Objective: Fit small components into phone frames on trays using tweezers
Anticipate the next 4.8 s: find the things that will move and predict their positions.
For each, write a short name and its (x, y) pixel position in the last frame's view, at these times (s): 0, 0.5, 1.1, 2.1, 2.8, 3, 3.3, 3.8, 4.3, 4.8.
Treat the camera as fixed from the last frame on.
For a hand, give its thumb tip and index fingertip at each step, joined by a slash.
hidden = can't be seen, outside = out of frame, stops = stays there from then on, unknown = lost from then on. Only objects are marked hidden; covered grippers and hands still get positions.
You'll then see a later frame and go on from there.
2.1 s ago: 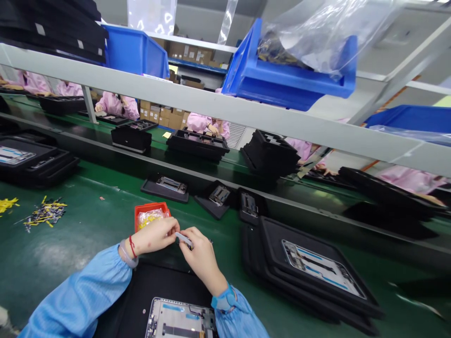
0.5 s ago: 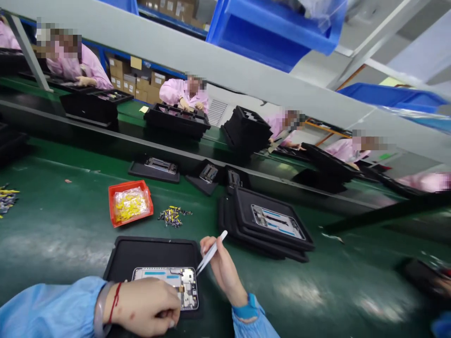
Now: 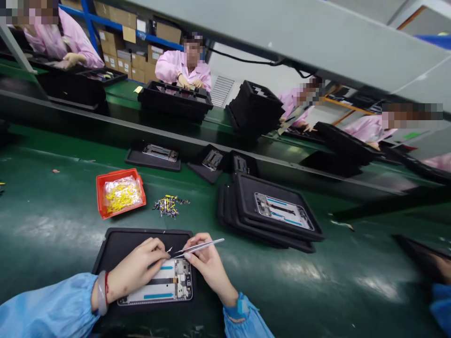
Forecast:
metal tweezers: (199, 247) (198, 251) (199, 251) (199, 255) (219, 246) (202, 250) (200, 247) (193, 252) stops
left hand: (162, 258)/(172, 262) (162, 258)/(171, 262) (162, 257)/(171, 262) (166, 263)/(170, 266) (173, 271)/(173, 263) (172, 272)/(172, 265) (169, 268)/(170, 265) (162, 255)/(163, 263) (162, 255)/(164, 264) (158, 258)/(161, 266)
right hand: (186, 255)/(193, 246) (183, 256)/(190, 252) (182, 255)/(190, 255) (183, 257)/(188, 261) (201, 246)/(208, 246) (189, 252)/(194, 248) (186, 254)/(191, 247) (178, 258)/(184, 251) (177, 257)/(181, 252) (175, 256)/(178, 257)

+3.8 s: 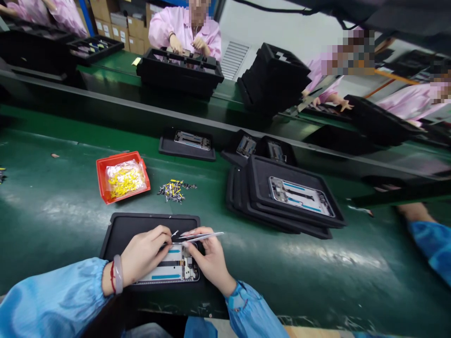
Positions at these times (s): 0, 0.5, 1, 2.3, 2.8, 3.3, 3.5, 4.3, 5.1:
metal tweezers: (200, 238) (199, 238) (197, 238) (199, 238) (196, 242) (206, 242) (204, 245) (193, 257) (195, 251)
left hand: (168, 240)/(170, 247) (168, 240)/(171, 248) (164, 244)/(167, 250) (164, 249)/(170, 248) (166, 250)/(170, 250) (159, 244)/(171, 247) stops
right hand: (185, 243)/(191, 237) (184, 242)/(188, 237) (181, 241)/(184, 242) (184, 242)/(189, 239) (183, 245)/(184, 244) (191, 242)/(197, 243) (189, 245)/(193, 246) (184, 253)/(175, 251) (185, 249)/(179, 248)

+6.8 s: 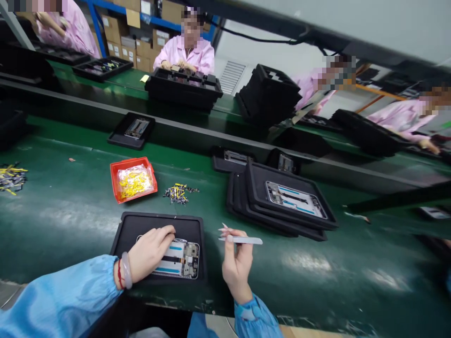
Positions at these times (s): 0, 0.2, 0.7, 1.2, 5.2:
metal tweezers: (240, 240) (227, 238) (210, 247) (212, 246) (121, 259)
black tray with phone frame: (161, 250) (161, 250) (161, 252) (162, 255) (232, 145)
black tray with phone frame: (234, 160) (234, 160) (234, 160) (234, 160) (165, 239)
left hand: (160, 240)/(174, 238) (157, 241)/(174, 238) (152, 245)/(175, 238) (151, 248)/(175, 239) (126, 203)/(129, 207)
right hand: (228, 236)/(225, 233) (224, 239)/(218, 240) (200, 243)/(207, 253) (201, 248)/(203, 253) (127, 262)/(127, 251)

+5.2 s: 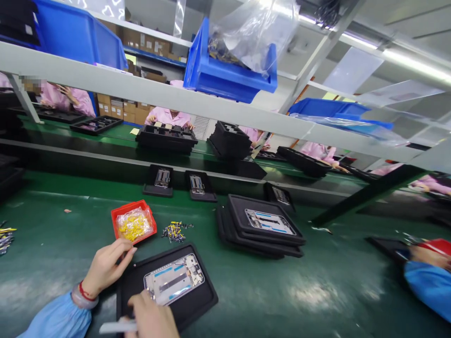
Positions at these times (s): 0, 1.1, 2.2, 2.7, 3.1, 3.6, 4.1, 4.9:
metal tweezers: (120, 327) (184, 219) (185, 220) (178, 232) (174, 241) (165, 241) (155, 231) (150, 211)
thin small cable component: hidden hidden hidden (172, 221) (167, 232) (164, 230) (152, 223) (139, 212)
left hand: (133, 248)/(134, 252) (167, 238)/(168, 239) (175, 217)/(174, 230) (171, 222)/(173, 225) (162, 230)/(166, 234) (156, 231)/(161, 235) unknown
right hand: (127, 329)/(126, 314) (179, 227)/(182, 228) (179, 226)/(176, 226) (180, 222)/(173, 223) (175, 233)/(172, 239) (170, 232)/(160, 230) (160, 227)/(151, 226) (141, 218)/(139, 217)

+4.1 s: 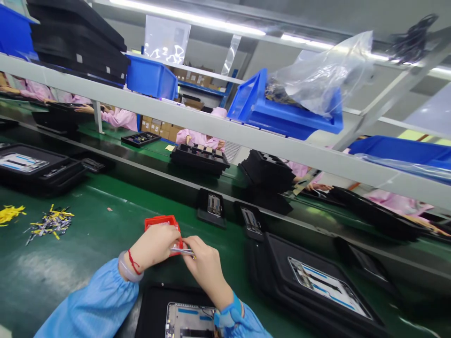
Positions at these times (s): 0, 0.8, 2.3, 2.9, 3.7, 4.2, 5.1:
metal tweezers: (182, 251) (179, 229) (228, 265) (239, 292) (236, 303) (235, 308) (238, 311)
thin small cable component: (180, 241) (169, 227) hidden (207, 298) stops
right hand: (187, 248)/(178, 244) (169, 233)/(167, 231) (219, 268)/(215, 277) (234, 294)/(229, 296) (224, 304)/(226, 305) (222, 309)/(225, 308) (224, 311)/(227, 310)

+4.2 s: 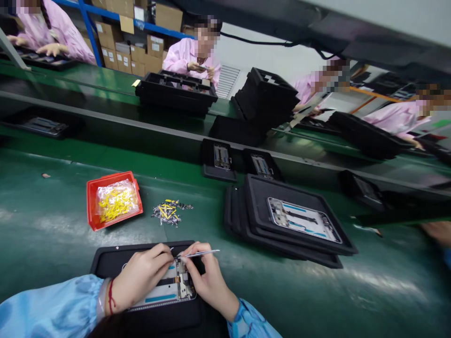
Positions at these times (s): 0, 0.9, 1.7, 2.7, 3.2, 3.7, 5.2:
metal tweezers: (199, 254) (202, 257) (208, 253) (194, 253) (191, 253) (189, 261) (194, 258)
thin small cable component: (173, 250) (173, 249) (173, 250) (168, 254) (169, 255) (168, 258) (167, 261)
left hand: (167, 258)/(173, 265) (161, 265)/(174, 265) (171, 270)/(174, 265) (161, 257)/(163, 263) (162, 258)/(164, 262) (161, 259)/(161, 267) (156, 272)/(164, 268)
right hand: (186, 256)/(188, 257) (187, 259)/(188, 260) (195, 252)/(194, 251) (182, 256)/(184, 253) (178, 256)/(180, 253) (174, 263)/(170, 262) (179, 262)/(176, 261)

